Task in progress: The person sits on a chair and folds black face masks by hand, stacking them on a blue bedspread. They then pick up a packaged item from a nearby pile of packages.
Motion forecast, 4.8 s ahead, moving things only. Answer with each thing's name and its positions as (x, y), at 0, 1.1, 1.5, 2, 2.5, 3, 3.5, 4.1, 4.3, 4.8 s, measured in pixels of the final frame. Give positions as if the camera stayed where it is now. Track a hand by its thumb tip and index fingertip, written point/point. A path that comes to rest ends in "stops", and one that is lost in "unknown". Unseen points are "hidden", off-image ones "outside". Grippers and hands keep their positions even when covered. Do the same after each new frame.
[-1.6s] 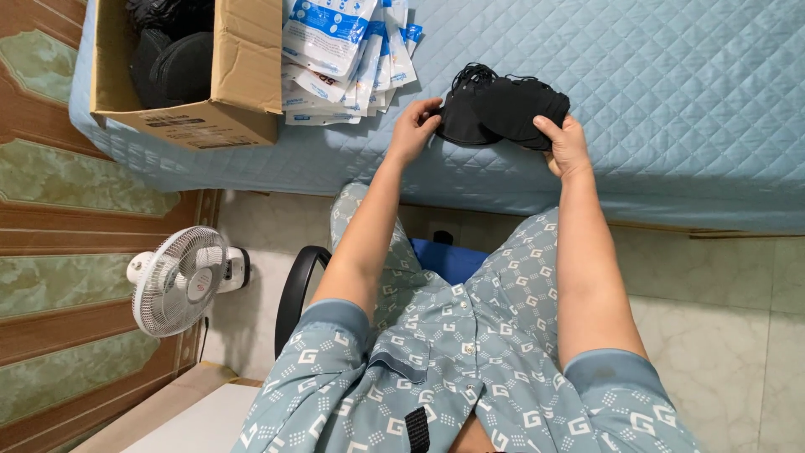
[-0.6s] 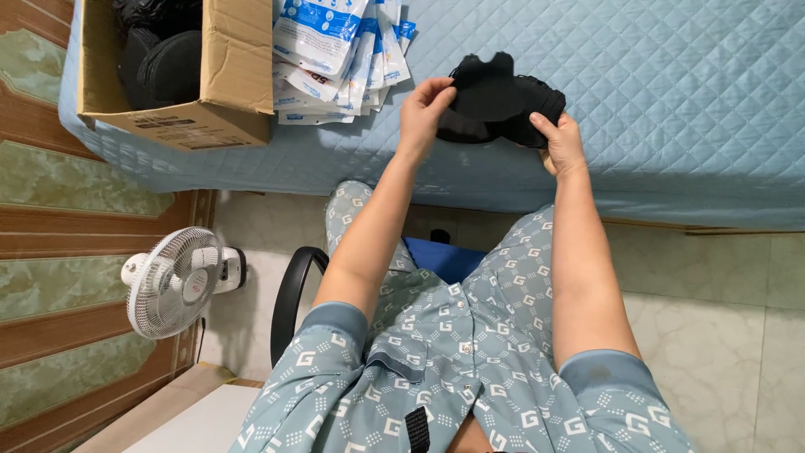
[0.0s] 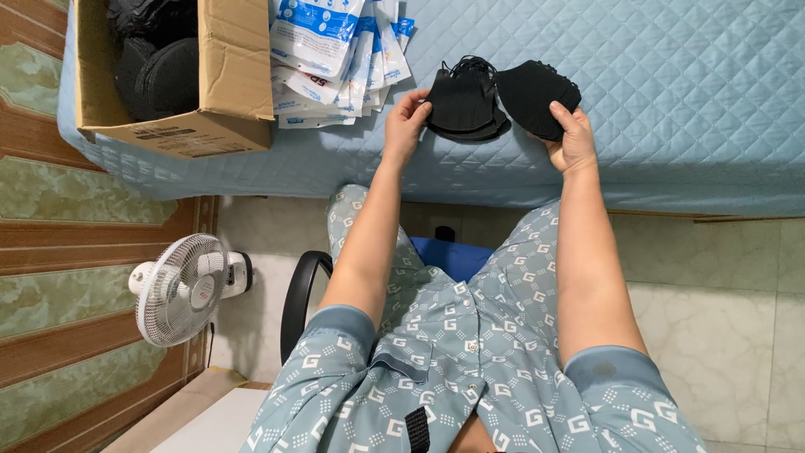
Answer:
stack of black face masks: (538, 98) (528, 107) (524, 108) (521, 112) (541, 104) (539, 100) (537, 102) (537, 103) (537, 103) (524, 109)
black face mask: hidden hidden hidden hidden (487, 87) (470, 105) stops
left hand: (432, 102)/(431, 89) (448, 116)/(439, 84) (450, 101)/(450, 79) (480, 107)/(480, 84) (447, 89)/(449, 69) (436, 107)/(437, 91) (473, 134)/(444, 83) (475, 139)/(449, 88) (476, 140)/(449, 88) (475, 136)/(444, 83)
right hand: (549, 100)/(551, 95) (541, 111)/(544, 98) (534, 111)/(538, 99) (533, 115)/(531, 101) (540, 106)/(543, 96) (547, 102)/(550, 93) (546, 103)/(549, 94) (545, 105)/(548, 93) (543, 105)/(546, 93) (533, 111)/(536, 99)

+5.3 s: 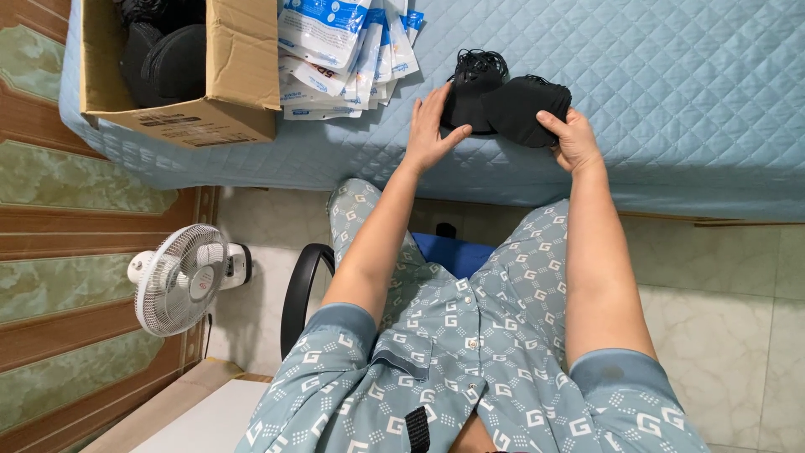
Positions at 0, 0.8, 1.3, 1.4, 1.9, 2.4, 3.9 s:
stack of black face masks: (527, 109) (525, 113) (543, 107) (548, 103) (547, 103) (544, 103) (532, 107)
black face mask: hidden hidden (495, 81) (480, 70) (478, 101) (478, 103) (474, 87)
left hand: (475, 128)/(451, 81) (481, 111)/(484, 99) (458, 91)/(460, 83) (442, 86)/(444, 76) (440, 103)/(446, 92) (442, 104)/(449, 89) (497, 110)/(492, 89)
right hand: (535, 112)/(540, 99) (534, 115)/(534, 102) (544, 109)/(545, 98) (556, 105)/(556, 92) (555, 106)/(556, 90) (545, 106)/(552, 93) (531, 111)/(540, 95)

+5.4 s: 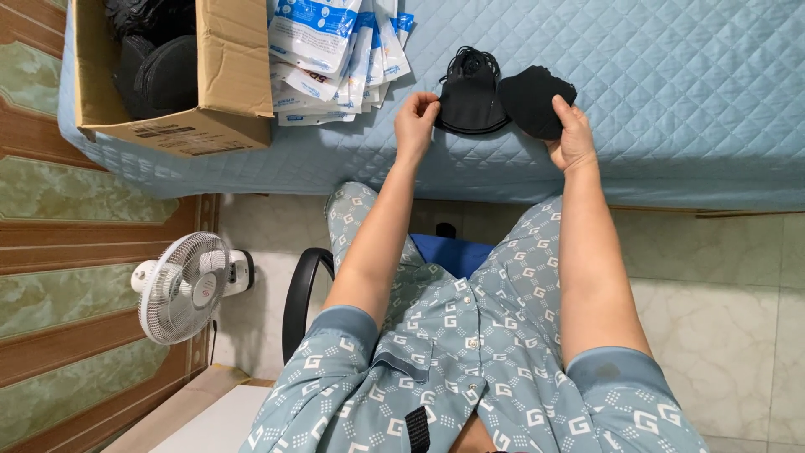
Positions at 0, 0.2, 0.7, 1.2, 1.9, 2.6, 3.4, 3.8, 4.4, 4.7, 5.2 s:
stack of black face masks: (537, 102) (534, 101) (527, 102) (525, 100) (489, 108) (493, 105) (534, 86) (547, 82) (525, 94) stops
black face mask: (470, 103) (468, 103) (448, 84) (448, 84) (448, 84) (448, 84) hidden hidden hidden hidden hidden
black face mask: hidden hidden hidden hidden hidden hidden (445, 78) (457, 55) (464, 94) (466, 91) (463, 80)
left hand: (438, 104)/(436, 99) (436, 104)/(434, 97) (436, 105)/(433, 92) (437, 107)/(435, 97) (473, 102)/(473, 87) (466, 103)/(457, 85) (420, 94)/(422, 85) (430, 73)/(435, 57) (439, 103)/(434, 88) (440, 102)/(433, 92) (486, 98)/(478, 69)
right hand: (552, 94)/(546, 94) (549, 95)/(545, 94) (537, 97)/(538, 97) (532, 97)/(534, 96) (517, 98)/(502, 96) (506, 100)/(496, 95) (553, 87)/(542, 83) (574, 85)/(552, 78) (548, 91)/(541, 85) stops

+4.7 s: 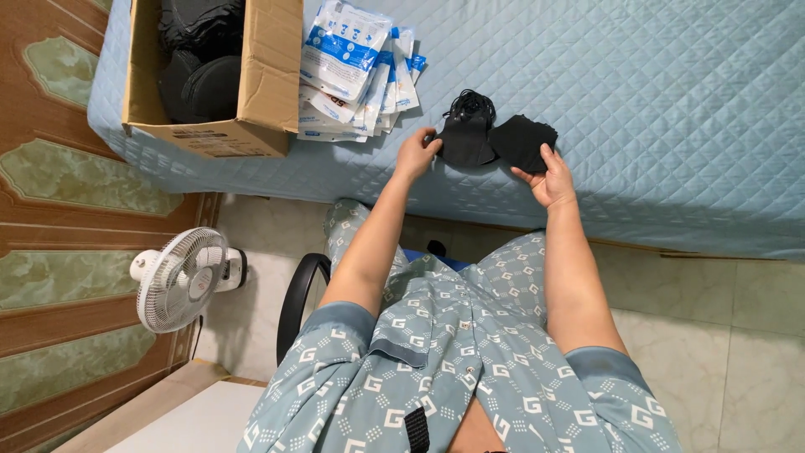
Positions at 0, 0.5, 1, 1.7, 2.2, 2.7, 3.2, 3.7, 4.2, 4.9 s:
black face mask: hidden hidden hidden (504, 94) (461, 130) (457, 128) (457, 128) (457, 128) (457, 128) hidden
left hand: (440, 141)/(435, 131) (483, 144)/(478, 118) (490, 152)/(487, 129) (470, 105)/(471, 101) (434, 136)/(437, 124) (436, 132)/(428, 117) (494, 153)/(488, 130) (490, 151)/(481, 129) (488, 147)/(485, 133) (440, 105)/(446, 93)

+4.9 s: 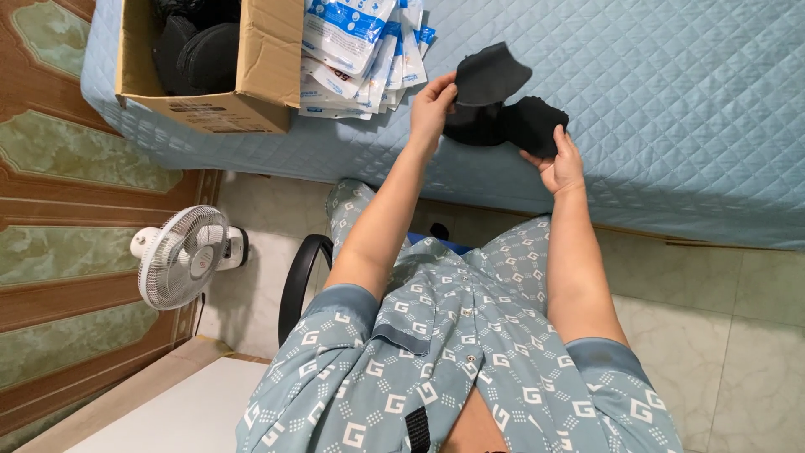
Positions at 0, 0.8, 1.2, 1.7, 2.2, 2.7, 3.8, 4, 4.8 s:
black face mask: (491, 76) (473, 118) (469, 110) (469, 110) (469, 110) (469, 110) hidden hidden hidden
left hand: (452, 85)/(459, 72) (444, 116)/(448, 109) (462, 109)/(462, 91) (508, 139)/(509, 108) (498, 136)/(498, 114) (499, 132)/(497, 125) (443, 111)/(441, 96) (443, 119)/(441, 101) (503, 137)/(498, 112)

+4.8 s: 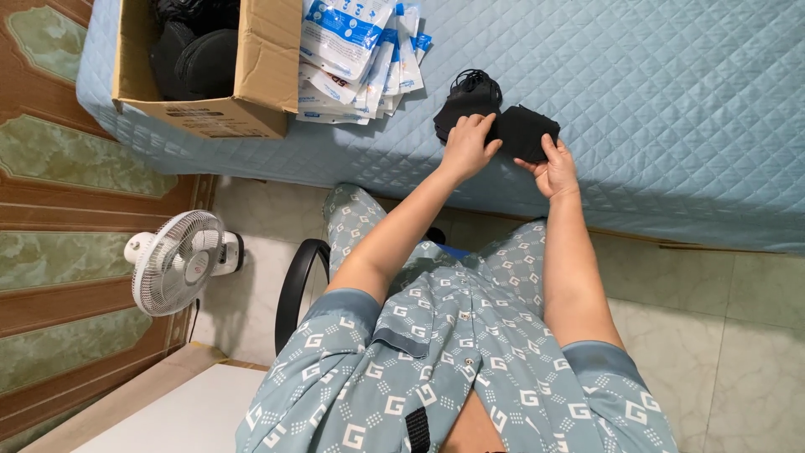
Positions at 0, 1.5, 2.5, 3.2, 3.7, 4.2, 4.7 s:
stack of black face masks: (526, 133) (524, 130) (531, 128) (491, 149) (467, 172) (498, 177) (559, 174)
black face mask: hidden hidden hidden hidden hidden (454, 146) (479, 115)
left hand: (499, 141)/(494, 115) (433, 109)/(436, 99) (440, 122)/(436, 110) (460, 148)/(459, 128) (434, 166)/(433, 151) (421, 151)/(421, 148) (451, 117)/(453, 102)
right hand: (544, 132)/(541, 133) (545, 129)/(541, 130) (558, 127)/(547, 129) (516, 146)/(510, 147) (490, 172)/(484, 173) (519, 177)/(513, 172) (579, 185)/(580, 171)

